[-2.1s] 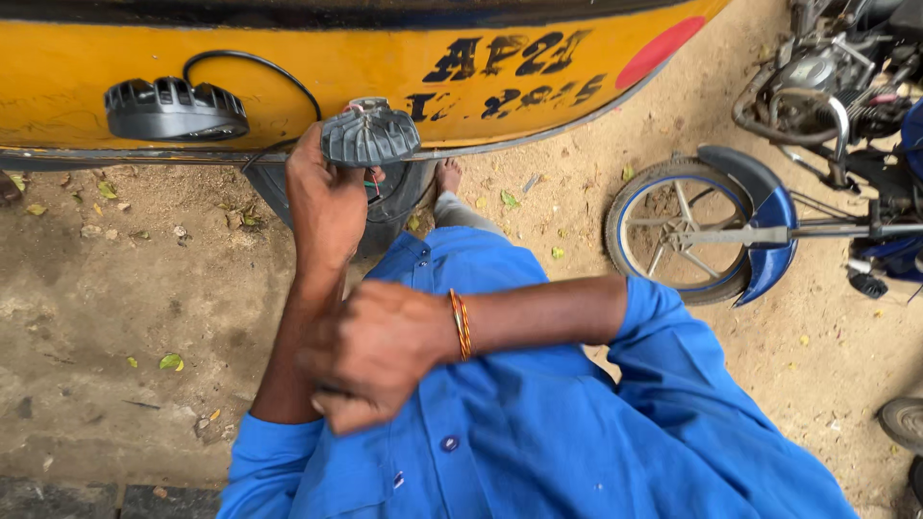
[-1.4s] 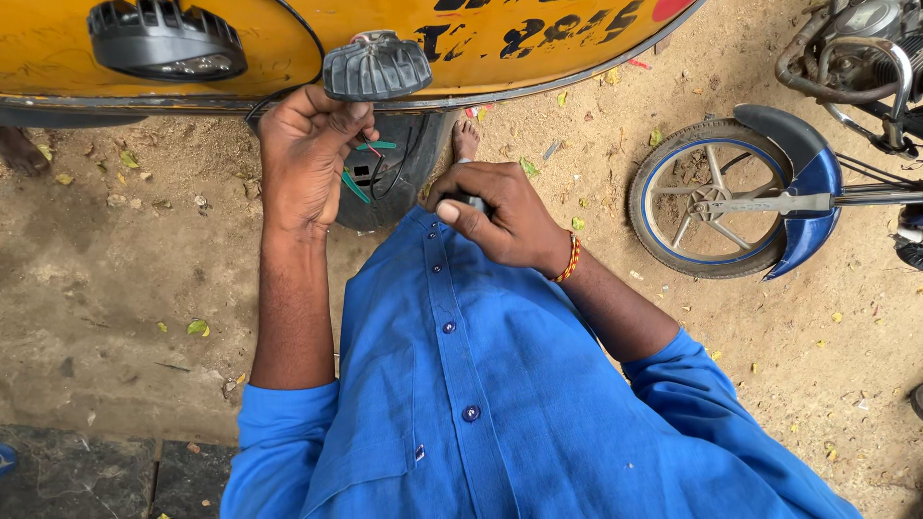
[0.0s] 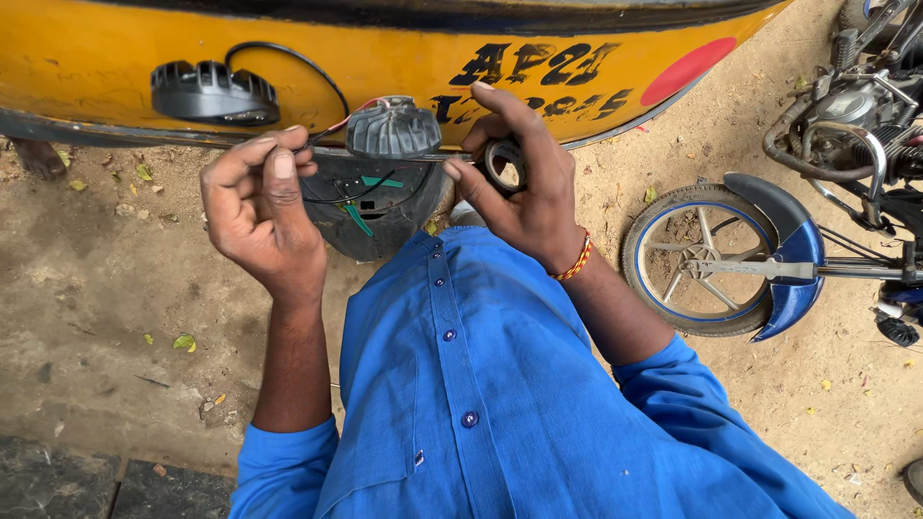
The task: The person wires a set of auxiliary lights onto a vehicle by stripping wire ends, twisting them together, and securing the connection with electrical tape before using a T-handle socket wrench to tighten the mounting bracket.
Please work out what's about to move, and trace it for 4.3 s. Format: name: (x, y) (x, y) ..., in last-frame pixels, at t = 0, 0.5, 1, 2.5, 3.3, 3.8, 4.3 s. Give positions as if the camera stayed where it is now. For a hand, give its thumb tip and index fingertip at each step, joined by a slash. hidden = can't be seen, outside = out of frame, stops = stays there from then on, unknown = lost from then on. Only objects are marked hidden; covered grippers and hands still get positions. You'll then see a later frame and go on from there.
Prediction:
black electrical tape roll: (503, 164) (519, 131) hidden hidden hidden (515, 111) (464, 152)
black finned auxiliary light: (392, 130) (397, 132) (414, 141) (420, 145) (419, 152) (410, 147) (410, 145)
black cable with red wire ends: (329, 84) (371, 29) (409, 17) hidden hidden hidden (356, 100)
left hand: (282, 157)/(267, 145) (357, 54)/(344, 32) (441, 75)/(432, 49) (442, 66)/(436, 59) (447, 53)/(438, 42) (431, 28)/(423, 20) (348, 226)/(344, 218)
right hand: (456, 155)/(490, 91) (476, 154)/(456, 94) (474, 91)/(448, 57) (482, 95)/(464, 59) (482, 107)/(486, 89) (486, 114)/(463, 76) (441, 171)/(416, 115)

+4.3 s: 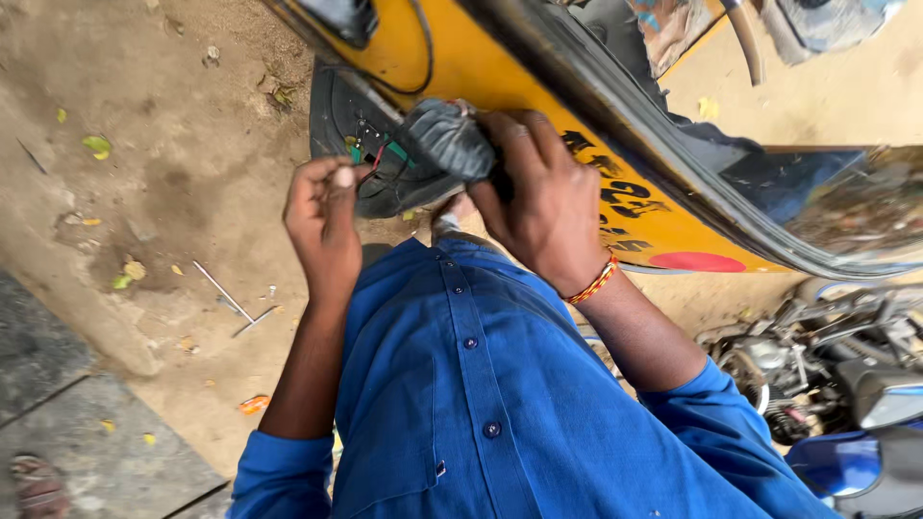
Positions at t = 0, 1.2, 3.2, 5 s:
T-handle socket wrench: (228, 297) hidden hidden (364, 162)
black finned auxiliary light: (450, 140) (504, 80) hidden hidden
left hand: (343, 174)/(344, 163) (396, 130)/(384, 114) unknown
right hand: (469, 185)/(481, 123) (482, 99)/(500, 80) (431, 183)/(431, 169) (605, 189)/(602, 197)

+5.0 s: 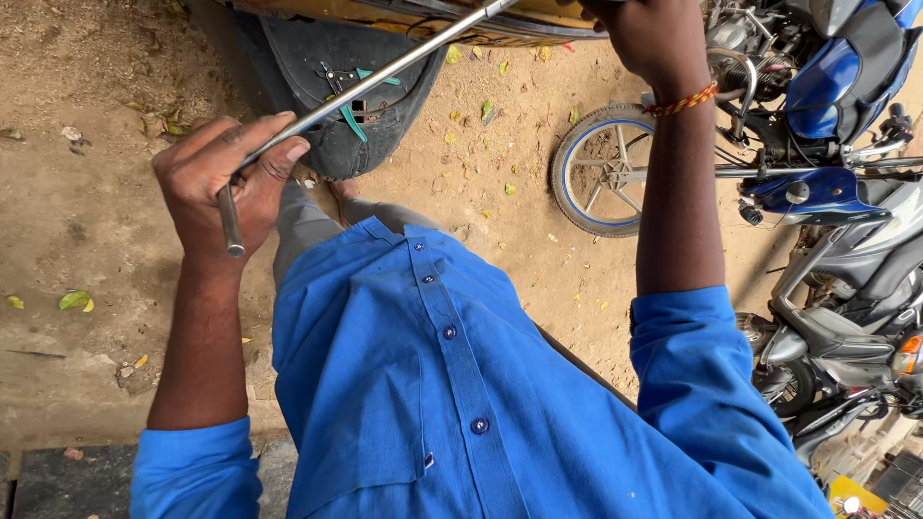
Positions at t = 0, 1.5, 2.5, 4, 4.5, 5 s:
black electrical tape roll: hidden hidden (586, 116) (482, 129) (417, 175) (417, 175)
T-handle socket wrench: (353, 92) (381, 44) (349, 40) (334, 34) outside (391, 31)
black finned auxiliary light: hidden (612, 41) (581, 22) (541, 43) (523, 47) (507, 50)
left hand: (299, 143)/(279, 117) (309, 65)/(298, 33) outside (142, 13)/(201, 81) outside/(169, 57) (213, 25)/(245, 48)
right hand: outside/(593, 9) (606, 42)/(616, 32) (654, 34)/(554, 28) (525, 78)/(576, 1) unknown

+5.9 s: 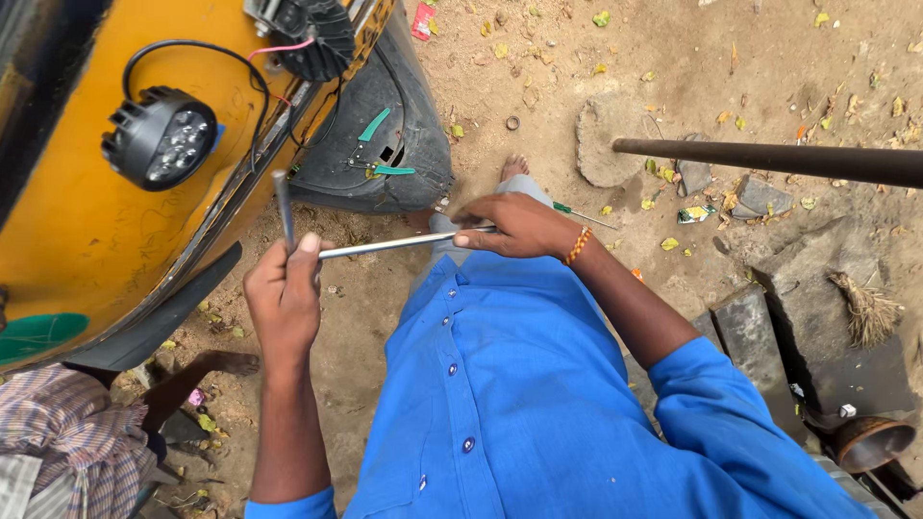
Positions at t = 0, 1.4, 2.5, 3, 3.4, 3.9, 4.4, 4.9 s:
T-handle socket wrench: (382, 247) hidden (607, 166) stops
green-handled wire stripper: (374, 148) (374, 148) (406, 152) (424, 264) (357, 273) (349, 317) (294, 230) (306, 209)
black finned auxiliary light: (313, 36) (313, 36) (313, 36) (313, 36) (313, 36) (313, 36) (305, 159) (303, 177)
left hand: (321, 245)/(333, 256) (446, 248)/(442, 262) (424, 139)/(422, 119) (420, 280)/(415, 254) (338, 329)/(321, 263) (344, 320)/(319, 297) (268, 235)/(229, 221) (275, 199)/(199, 182)
right hand: (462, 246)/(458, 213) (565, 175)/(564, 181) (562, 184)/(562, 189) (428, 258)/(421, 251) (388, 245)/(394, 260) (348, 249)/(340, 237) (260, 161)/(277, 152) (265, 158)/(277, 149)

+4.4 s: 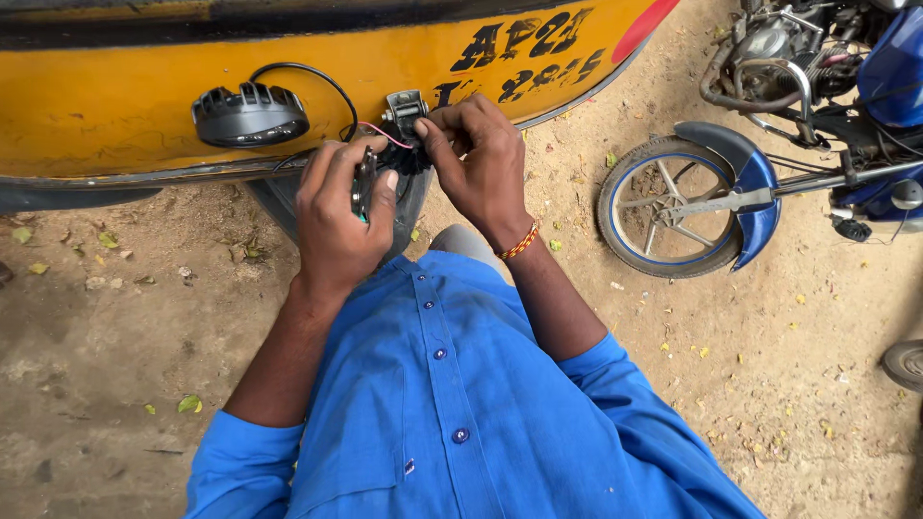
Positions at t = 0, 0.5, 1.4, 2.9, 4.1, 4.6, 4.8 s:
green-handled wire stripper: (362, 187) (357, 100) (377, 59) (482, 184) (462, 173) (457, 174) (460, 187)
left hand: (388, 174)/(379, 141) (403, 155)/(368, 98) (408, 157)/(395, 117) (514, 162)/(512, 155) (494, 153)/(495, 155) (482, 147)/(480, 154) (497, 155)/(511, 159)
right hand: (422, 124)/(435, 128) (420, 124)/(432, 126) (432, 124)/(433, 141) (468, 127)/(461, 116) (461, 120)/(457, 114) (456, 125)/(450, 119) (458, 123)/(454, 121)

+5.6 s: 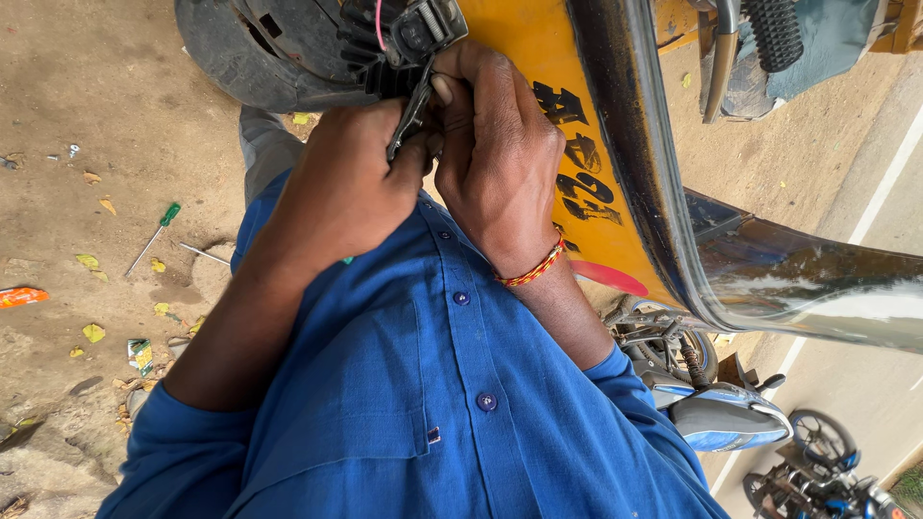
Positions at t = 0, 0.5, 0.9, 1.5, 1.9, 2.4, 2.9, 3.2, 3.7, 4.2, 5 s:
green-handled wire stripper: (407, 130) (401, 142) (418, 131) (425, 124) (419, 122) (416, 124) (411, 127) (406, 128) (392, 113) (410, 113) (399, 115)
left hand: (427, 143)/(421, 148) (419, 165)/(442, 171) (434, 147)/(430, 138) (430, 142)/(419, 137) (422, 141)/(414, 148) (420, 137)/(412, 146) (413, 144)/(408, 157) (413, 139)/(410, 148) (406, 138)/(415, 141) (412, 136)/(405, 132) (404, 136)/(407, 147)
right hand: (449, 82)/(451, 76) (456, 88)/(454, 74) (459, 81)/(463, 74) (456, 75)/(459, 66) (442, 83)/(449, 66) (433, 86)/(446, 69) (430, 81)/(448, 67) (416, 84)/(440, 65) (412, 91)/(432, 60) (422, 85)/(436, 55) (412, 79)/(434, 56)

